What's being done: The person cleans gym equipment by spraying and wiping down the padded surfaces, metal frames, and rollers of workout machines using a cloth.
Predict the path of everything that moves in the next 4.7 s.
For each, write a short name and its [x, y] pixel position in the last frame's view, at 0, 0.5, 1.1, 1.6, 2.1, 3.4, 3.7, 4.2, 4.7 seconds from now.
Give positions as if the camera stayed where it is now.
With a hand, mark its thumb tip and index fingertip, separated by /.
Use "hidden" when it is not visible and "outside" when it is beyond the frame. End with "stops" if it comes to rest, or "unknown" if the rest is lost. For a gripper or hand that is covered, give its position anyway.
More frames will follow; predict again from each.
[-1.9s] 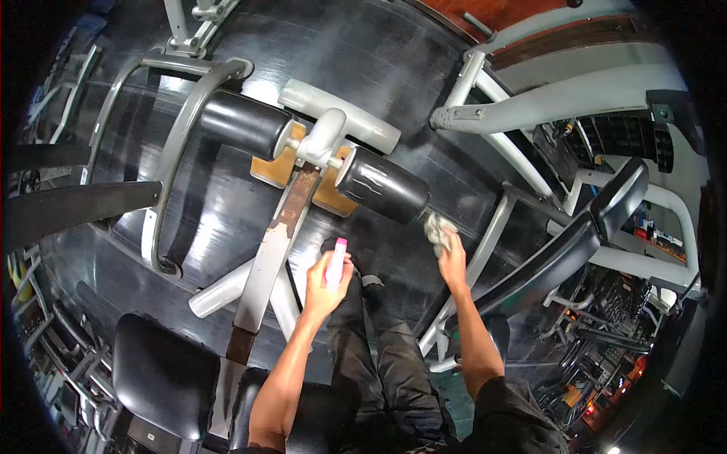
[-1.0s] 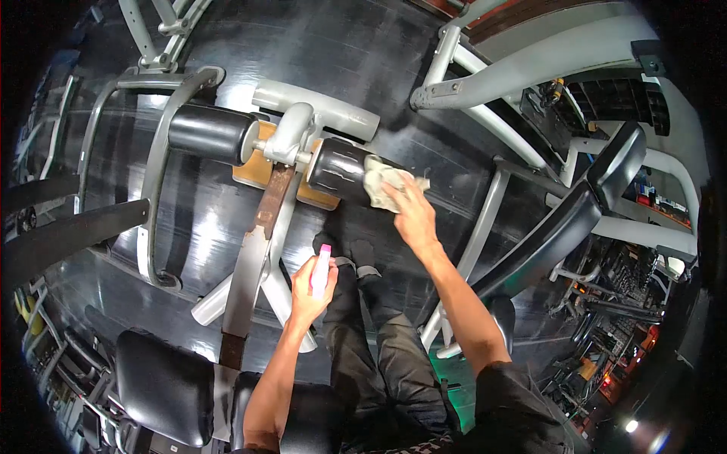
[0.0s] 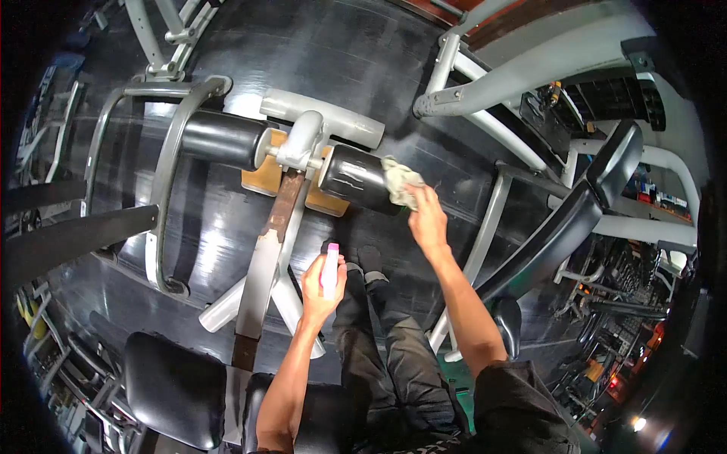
crumpled beige cleaning cloth: [401, 183] [334, 133] [427, 185] [361, 177] [335, 174] [332, 158] [403, 187] [323, 150] [425, 157]
right hand: [416, 207]/[409, 186] [351, 159]/[337, 140] [435, 190]/[436, 178] [370, 165]/[374, 143] [328, 177]/[340, 144] [337, 165]/[332, 144] [413, 192]/[407, 173] [333, 152]/[333, 135] [430, 153]/[434, 148]

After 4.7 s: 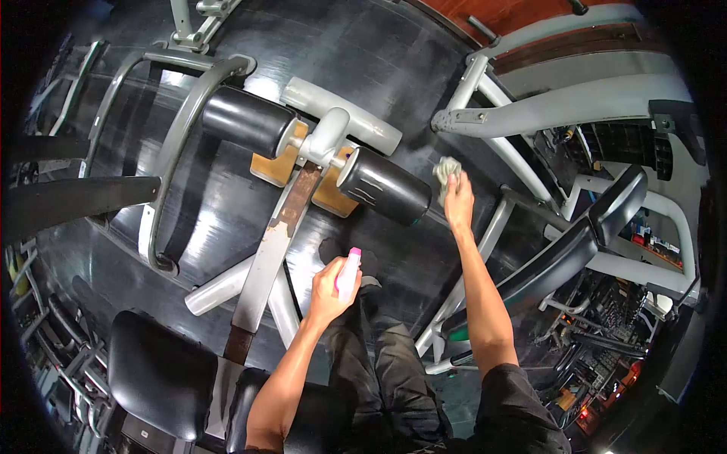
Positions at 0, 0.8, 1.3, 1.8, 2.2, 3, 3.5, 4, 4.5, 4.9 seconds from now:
white spray bottle with pink nozzle: [349, 274] [348, 276] [346, 273] [341, 271] [345, 273] [346, 275] [348, 276] [342, 272] [335, 268] [330, 265]
crumpled beige cleaning cloth: [446, 175] [415, 176] [413, 192] [394, 184] [420, 151] [421, 171] [401, 168] [408, 214] [342, 165] [409, 199]
left hand: [358, 270]/[355, 262] [359, 271]/[358, 264] [358, 270]/[355, 263] [355, 266]/[353, 259] [358, 270]/[356, 263] [358, 270]/[357, 263] [358, 269]/[357, 263] [355, 267]/[353, 261] [351, 263]/[350, 258] [348, 259]/[346, 254]
right hand: [452, 172]/[455, 166] [420, 179]/[424, 168] [421, 204]/[426, 183] [405, 193]/[401, 176] [427, 157]/[433, 142] [427, 171]/[429, 167] [406, 178]/[412, 159] [416, 224]/[406, 209] [355, 172]/[349, 157] [420, 206]/[420, 191]

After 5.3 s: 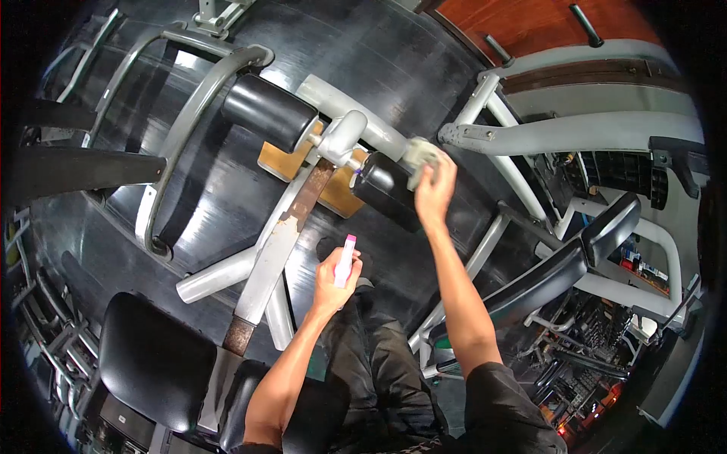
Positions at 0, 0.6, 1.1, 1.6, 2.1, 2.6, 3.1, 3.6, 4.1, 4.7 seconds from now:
white spray bottle with pink nozzle: [344, 262] [341, 260] [340, 260] [323, 220] [345, 182] [348, 182] [319, 209] [312, 209] [304, 221] [314, 208]
crumpled beige cleaning cloth: [419, 157] [432, 204] [408, 150] [400, 148] [400, 149] [359, 128] [339, 134] [320, 152] [322, 150] [342, 123]
left hand: [358, 261]/[356, 254] [355, 255]/[352, 249] [354, 256]/[351, 250] [340, 214]/[334, 212] [358, 176]/[350, 181] [366, 170]/[359, 171] [337, 195]/[330, 193] [333, 194]/[326, 191] [326, 206]/[320, 203] [337, 195]/[331, 189]
right hand: [426, 163]/[433, 149] [442, 206]/[444, 196] [409, 154]/[416, 145] [406, 152]/[413, 142] [406, 152]/[410, 144] [365, 140]/[359, 120] [352, 137]/[336, 128] [327, 161]/[315, 162] [338, 154]/[318, 151] [352, 125]/[345, 113]

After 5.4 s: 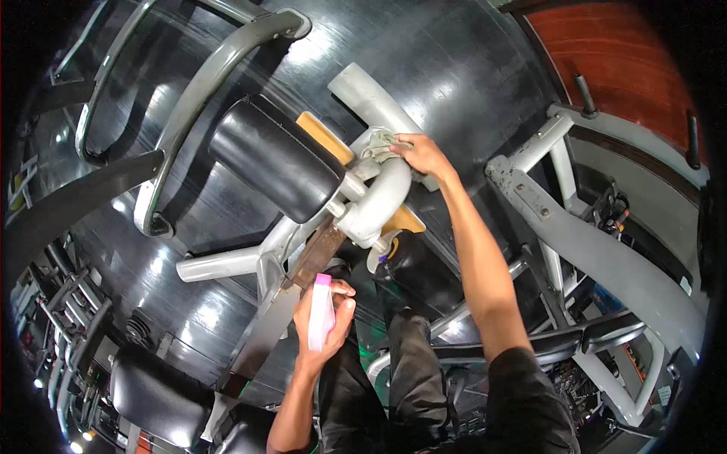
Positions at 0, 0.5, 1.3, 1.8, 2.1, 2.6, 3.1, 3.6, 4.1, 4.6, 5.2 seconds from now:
white spray bottle with pink nozzle: [320, 313] [321, 316] [314, 339] [298, 355] [295, 358] [297, 365] [295, 324] [247, 299] [190, 301] [198, 279] [204, 283]
crumpled beige cleaning cloth: [381, 145] [384, 148] [371, 142] [359, 179] [410, 152] [414, 191] [399, 226] [381, 226] [261, 200] [251, 184] [229, 169]
left hand: [353, 296]/[344, 287] [352, 299]/[345, 291] [344, 323]/[335, 313] [329, 340]/[320, 330] [326, 345]/[317, 334] [329, 351]/[321, 342] [318, 318]/[311, 310] [264, 290]/[262, 288] [206, 303]/[202, 293] [214, 279]/[210, 269] [219, 282]/[215, 276]
right hand: [389, 145]/[394, 135] [391, 144]/[394, 133] [384, 132]/[386, 124] [372, 182]/[367, 170] [418, 160]/[421, 142] [412, 179]/[403, 173] [418, 220]/[410, 200] [397, 225]/[400, 199] [294, 204]/[253, 196] [288, 193]/[251, 184] [259, 177]/[226, 162]

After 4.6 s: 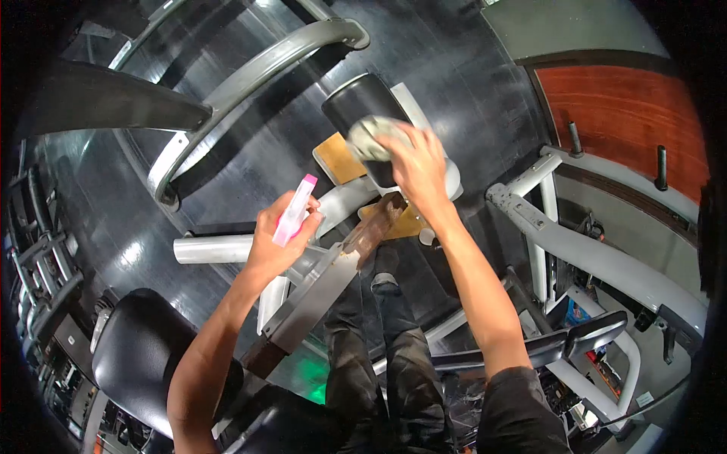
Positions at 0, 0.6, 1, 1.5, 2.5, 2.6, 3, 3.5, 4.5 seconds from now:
white spray bottle with pink nozzle: [294, 211] [299, 217] [307, 223] [306, 222] [300, 217] [300, 217] [301, 217] [300, 217] [295, 214]
crumpled beige cleaning cloth: [373, 138] [359, 119] [351, 109] [403, 163] [363, 99] [346, 95] [396, 161] [346, 89] [378, 136]
left hand: [317, 213]/[314, 202] [321, 217]/[317, 211] [327, 224]/[323, 219] [325, 221]/[323, 215] [319, 219]/[317, 210] [318, 216]/[315, 209] stops
right hand: [399, 155]/[380, 137] [382, 135]/[365, 112] [375, 118]/[361, 96] [421, 177]/[417, 153] [382, 122]/[378, 92] [359, 112]/[354, 81] [411, 185]/[405, 154] [361, 107]/[349, 74] [395, 157]/[381, 127]

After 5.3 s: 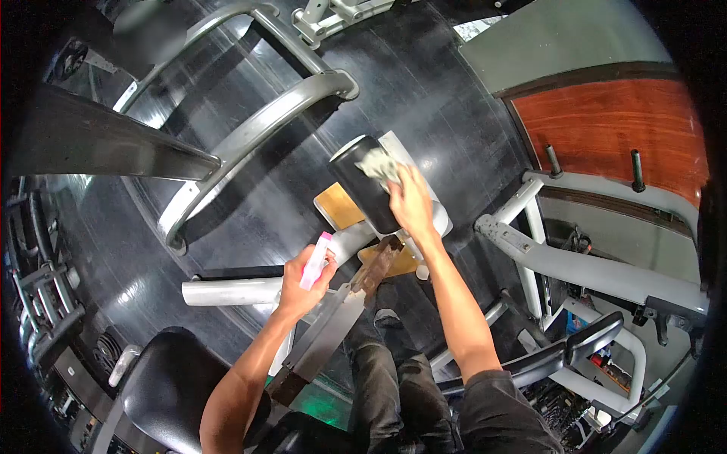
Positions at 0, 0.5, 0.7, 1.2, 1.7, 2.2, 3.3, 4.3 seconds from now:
crumpled beige cleaning cloth: [378, 167] [411, 170] [389, 196] [337, 156] [391, 215] [353, 183] [405, 216] [419, 204]
right hand: [392, 179]/[398, 163] [409, 173]/[417, 171] [389, 217]/[396, 191] [354, 171]/[338, 144] [407, 231]/[401, 208] [362, 198]/[348, 183] [422, 228]/[419, 204] [426, 208]/[428, 200]

